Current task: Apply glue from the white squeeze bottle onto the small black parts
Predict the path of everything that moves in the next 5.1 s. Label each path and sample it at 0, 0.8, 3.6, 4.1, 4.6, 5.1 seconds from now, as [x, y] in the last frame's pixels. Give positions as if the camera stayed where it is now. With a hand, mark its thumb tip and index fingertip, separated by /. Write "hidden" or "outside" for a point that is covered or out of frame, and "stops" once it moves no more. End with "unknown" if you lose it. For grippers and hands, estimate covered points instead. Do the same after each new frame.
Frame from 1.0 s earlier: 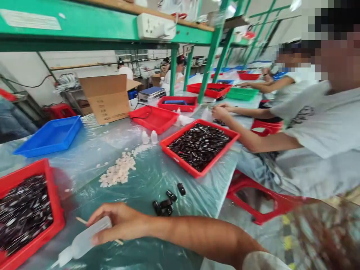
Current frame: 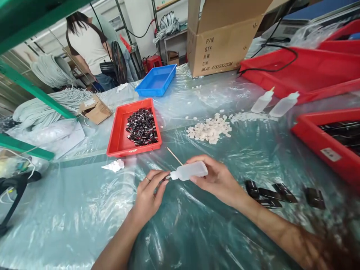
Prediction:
white squeeze glue bottle: [190, 171] [190, 181] [190, 166] [189, 171] [186, 181] [187, 185]
right hand: [188, 176]/[186, 167] [189, 186]/[186, 176] [192, 162]/[191, 159] [188, 176]/[186, 167] [187, 188]/[184, 178] [189, 190]/[183, 179]

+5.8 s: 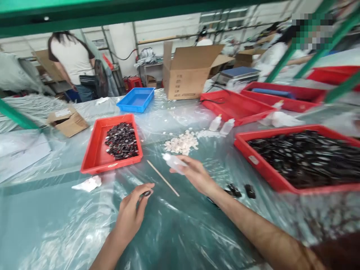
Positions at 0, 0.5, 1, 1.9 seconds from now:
white squeeze glue bottle: [175, 163] [170, 169] [170, 184] [171, 193]
right hand: [174, 166]/[170, 162] [172, 176]/[168, 167] [172, 190]/[166, 180] [176, 197]/[163, 194]

